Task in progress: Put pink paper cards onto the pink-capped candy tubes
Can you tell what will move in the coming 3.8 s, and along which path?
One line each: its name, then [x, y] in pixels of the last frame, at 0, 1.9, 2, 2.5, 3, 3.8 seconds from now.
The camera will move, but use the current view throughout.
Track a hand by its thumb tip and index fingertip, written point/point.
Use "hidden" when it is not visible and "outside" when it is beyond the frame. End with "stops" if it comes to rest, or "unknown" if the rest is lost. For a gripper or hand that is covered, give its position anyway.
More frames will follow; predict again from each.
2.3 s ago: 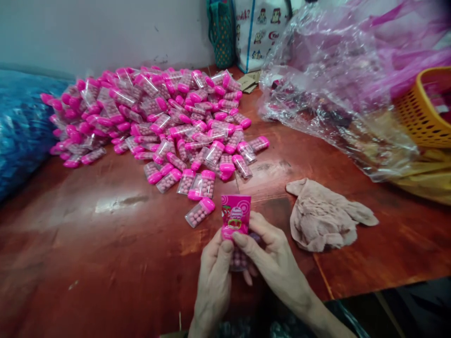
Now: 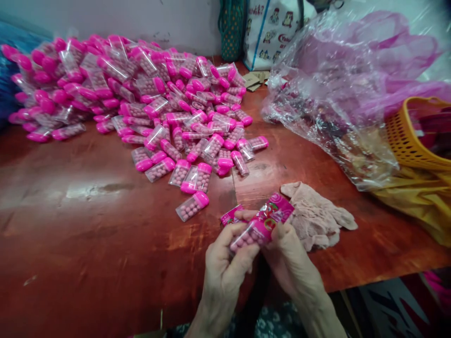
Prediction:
pink printed card sleeve: [273, 214] [235, 204] [239, 203] [246, 215] [233, 220] [217, 209]
pink-capped candy tube: [249, 238] [231, 236] [234, 235] [236, 238] [239, 241] [228, 230]
left hand: [254, 242]/[256, 234] [227, 225]/[235, 239] [231, 222]/[238, 236] [241, 234]/[245, 240] [238, 228]/[242, 226] [220, 215]/[229, 221]
right hand: [264, 225]/[248, 221] [233, 228]/[228, 239] [238, 224]/[231, 221] [232, 230]/[224, 222] [231, 237]/[227, 254] [229, 235]/[218, 233]

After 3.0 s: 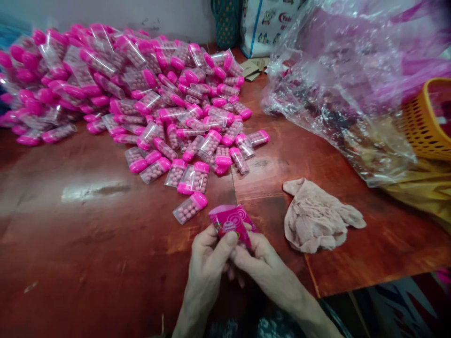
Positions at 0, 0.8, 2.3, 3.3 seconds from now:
pink printed card sleeve: [232, 223] [214, 212] [217, 223] [210, 241]
pink-capped candy tube: [238, 246] [227, 234] [229, 237] [214, 244]
left hand: [237, 233]/[241, 229] [217, 219]/[228, 224] unknown
right hand: [230, 243]/[226, 260] [227, 240]/[217, 236] [223, 245]/[216, 225] [216, 257]/[214, 265]

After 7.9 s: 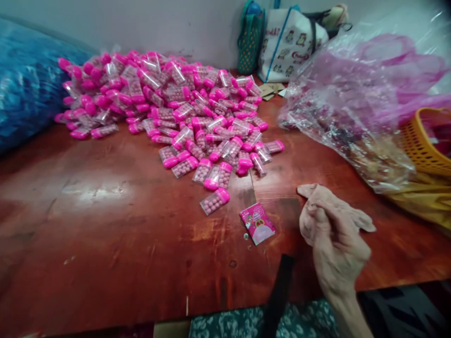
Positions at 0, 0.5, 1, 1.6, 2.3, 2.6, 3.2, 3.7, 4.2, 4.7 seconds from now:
pink printed card sleeve: [257, 223] [257, 223] [257, 223] [257, 223] [259, 220] [259, 211] [269, 216] [264, 216] [256, 213] [257, 209]
pink-capped candy tube: [214, 201] [214, 201] [214, 201] [220, 200] [242, 188] stops
right hand: [315, 214]/[313, 204] [332, 208]/[321, 215] [348, 214]/[331, 208] [333, 218]/[329, 209] [269, 217]/[268, 222] [274, 219]/[267, 218] [275, 221]/[270, 236] [264, 222]/[260, 224] [261, 218]/[255, 227] [255, 218]/[248, 223]

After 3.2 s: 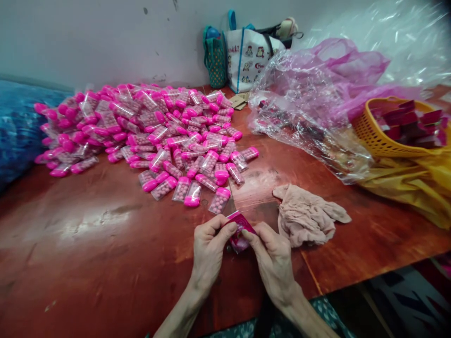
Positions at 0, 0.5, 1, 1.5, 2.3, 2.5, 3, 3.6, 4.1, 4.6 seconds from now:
pink printed card sleeve: [240, 227] [236, 228] [226, 227] [226, 223] [226, 223] [228, 224] [219, 224] [224, 225] [179, 213] [179, 212]
pink-capped candy tube: [219, 200] [219, 200] [219, 200] [219, 200] [219, 200] [219, 200] [219, 200] [219, 200] [216, 203] [207, 210]
left hand: [236, 223]/[236, 236] [231, 222]/[234, 220] [227, 223]/[222, 223] [226, 222]/[228, 218] [225, 226]/[216, 221] [226, 228]/[216, 232] [211, 218]/[215, 214] [217, 221]/[222, 219] [170, 211]/[169, 210] [172, 211]/[169, 210]
right hand: [248, 231]/[245, 247] [237, 234]/[235, 236] [232, 231]/[229, 241] [227, 231]/[220, 238] [232, 230]/[224, 236] [233, 230]/[225, 237] [242, 226]/[237, 216] [239, 227]/[231, 226] [221, 203]/[220, 195] [209, 209]/[208, 195]

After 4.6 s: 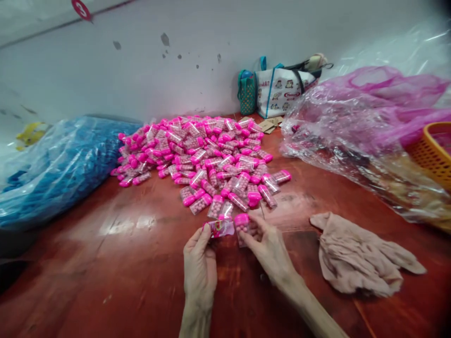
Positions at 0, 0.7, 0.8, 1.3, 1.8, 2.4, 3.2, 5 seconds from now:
pink printed card sleeve: [221, 228] [227, 233] [227, 233] [220, 224] [225, 225] [226, 225] [233, 223] [255, 217]
pink-capped candy tube: [244, 230] [254, 252] [254, 252] [246, 246] [243, 247] [248, 241] [250, 243] [254, 246]
left hand: [215, 227]/[212, 225] [223, 228]/[220, 225] [224, 229]/[221, 226] [229, 230]/[223, 222] [236, 233]/[240, 227] [239, 234]/[244, 226] [243, 236]/[251, 229] [253, 237]/[260, 242]
right hand: [245, 229]/[244, 214] [260, 243]/[244, 233] [260, 244]/[245, 234] [255, 249]/[246, 229] [253, 256]/[244, 231] [251, 253]/[244, 243] [249, 252]/[242, 246] [259, 233]/[248, 231]

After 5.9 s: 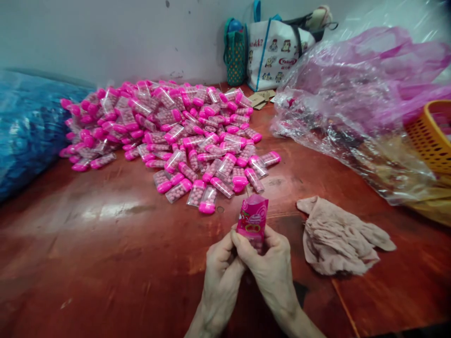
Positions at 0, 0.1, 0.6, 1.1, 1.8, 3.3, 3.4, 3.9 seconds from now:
pink printed card sleeve: [253, 217] [254, 215] [259, 221] [255, 215] [272, 204] [233, 228] [229, 225] [235, 210]
pink-capped candy tube: [252, 243] [255, 241] [252, 243] [249, 245] [271, 231] hidden hidden [241, 247]
left hand: [254, 248]/[257, 243] [254, 246]/[258, 243] [256, 248]/[258, 235] [258, 247]/[259, 248] [249, 238]/[248, 238] [238, 243]/[245, 232] [237, 245]/[244, 229] [234, 226]/[240, 232]
right hand: [234, 234]/[238, 239] [236, 233]/[239, 236] [235, 225]/[239, 237] [247, 226]/[243, 232] [266, 215]/[259, 224] [227, 260]/[224, 245] [225, 258]/[222, 242] [247, 225]/[243, 227]

